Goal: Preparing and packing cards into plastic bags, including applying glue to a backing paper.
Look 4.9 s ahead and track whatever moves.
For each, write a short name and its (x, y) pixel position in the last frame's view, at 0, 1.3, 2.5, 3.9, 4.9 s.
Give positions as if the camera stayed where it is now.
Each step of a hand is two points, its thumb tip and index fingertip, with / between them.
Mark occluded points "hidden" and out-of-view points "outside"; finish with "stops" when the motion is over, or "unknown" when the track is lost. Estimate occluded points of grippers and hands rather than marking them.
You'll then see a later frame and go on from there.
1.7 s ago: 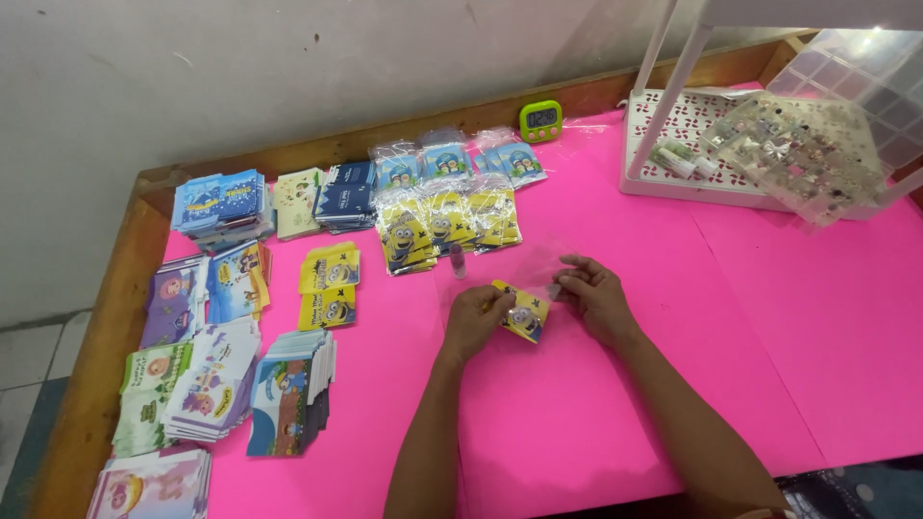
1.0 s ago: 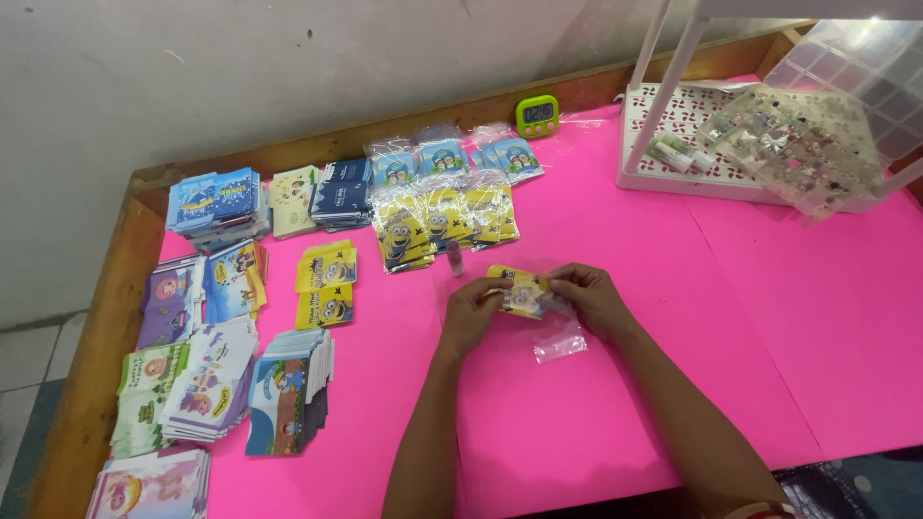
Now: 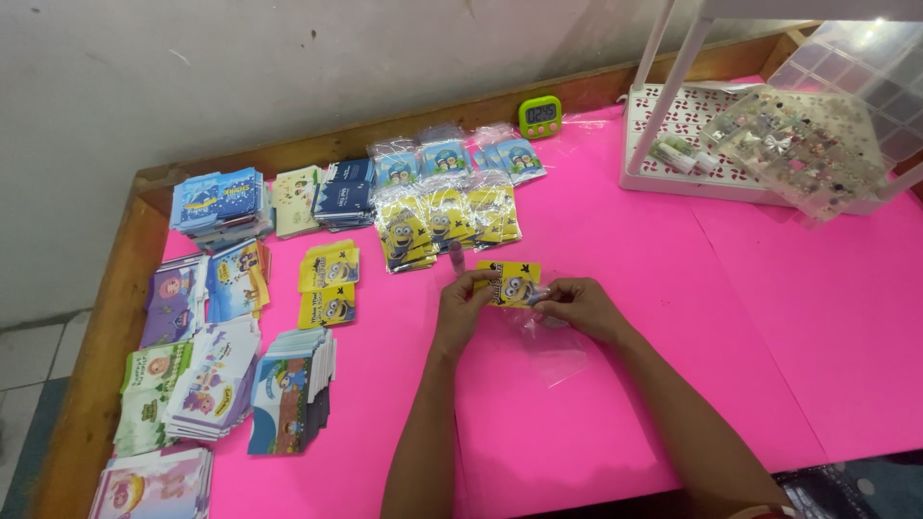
yellow Minion card envelope: (509, 284) (510, 308) (507, 311) (511, 321) (517, 329)
left hand: (493, 291)/(500, 273) (508, 303)/(509, 297) (504, 303)/(506, 302) (508, 314)/(511, 308) (517, 321)/(519, 315)
right hand: (536, 313)/(539, 302) (541, 313)/(539, 305) (539, 319)/(539, 303) (540, 329)/(540, 317) (540, 333)/(536, 312)

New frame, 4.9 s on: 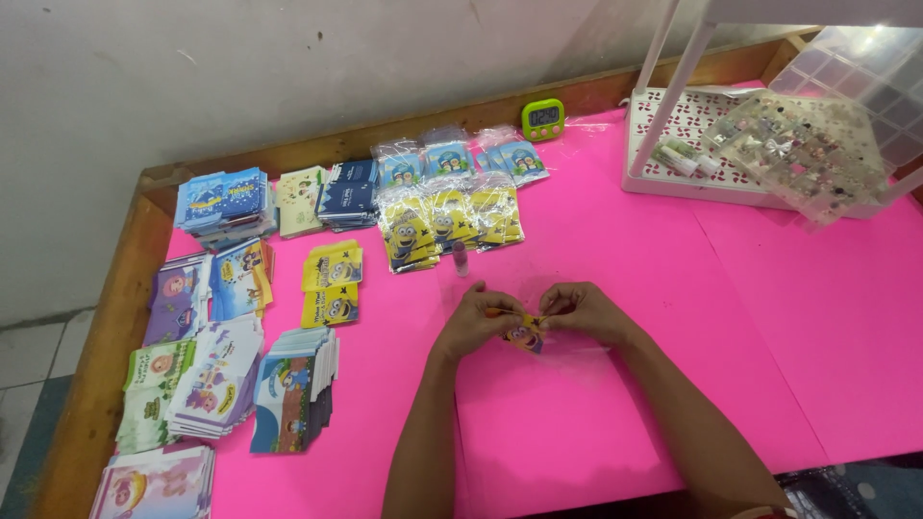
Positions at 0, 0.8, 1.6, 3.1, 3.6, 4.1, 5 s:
yellow Minion card envelope: (519, 329) (521, 330) (525, 307) (538, 290) (538, 291) (530, 294) (532, 302)
clear plastic bag: (560, 340) (559, 340) (557, 328) (551, 319) (551, 319) (540, 320) (538, 324)
left hand: (520, 321)/(521, 315) (521, 321)/(520, 316) (512, 301)/(512, 275) (521, 309)/(509, 266) (526, 307)/(512, 268) (509, 300)/(507, 267) (511, 304)/(512, 272)
right hand: (542, 333)/(538, 312) (544, 330)/(542, 306) (545, 305)/(547, 281) (554, 304)/(552, 258) (554, 304)/(553, 258) (554, 310)/(549, 263) (552, 317)/(544, 259)

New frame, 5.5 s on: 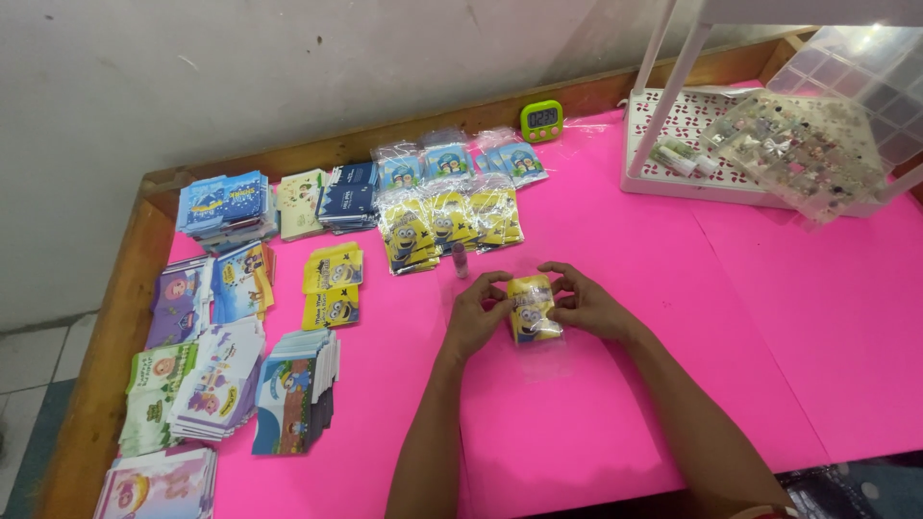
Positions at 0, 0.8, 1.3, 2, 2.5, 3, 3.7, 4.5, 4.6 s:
yellow Minion card envelope: (534, 308) (536, 325) (539, 336) (535, 343) (529, 345) (534, 346) (529, 348) (539, 316) (537, 316)
clear plastic bag: (537, 326) (538, 328) (538, 329) (535, 333) (531, 335) (534, 336) (531, 338) (537, 305) (535, 304)
left hand: (511, 304)/(512, 279) (512, 305)/(518, 291) (511, 304)/(517, 294) (511, 304)/(517, 297) (510, 303)/(517, 296) (510, 303)/(515, 295) (508, 300)/(513, 294) (521, 313)/(509, 269) (517, 312)/(510, 272)
right hand: (551, 317)/(541, 266) (549, 319)/(537, 289) (549, 318)/(540, 298) (545, 330)/(534, 311) (543, 333)/(531, 311) (542, 332)/(532, 315) (540, 330)/(534, 312) (541, 305)/(541, 265) (539, 309)/(544, 262)

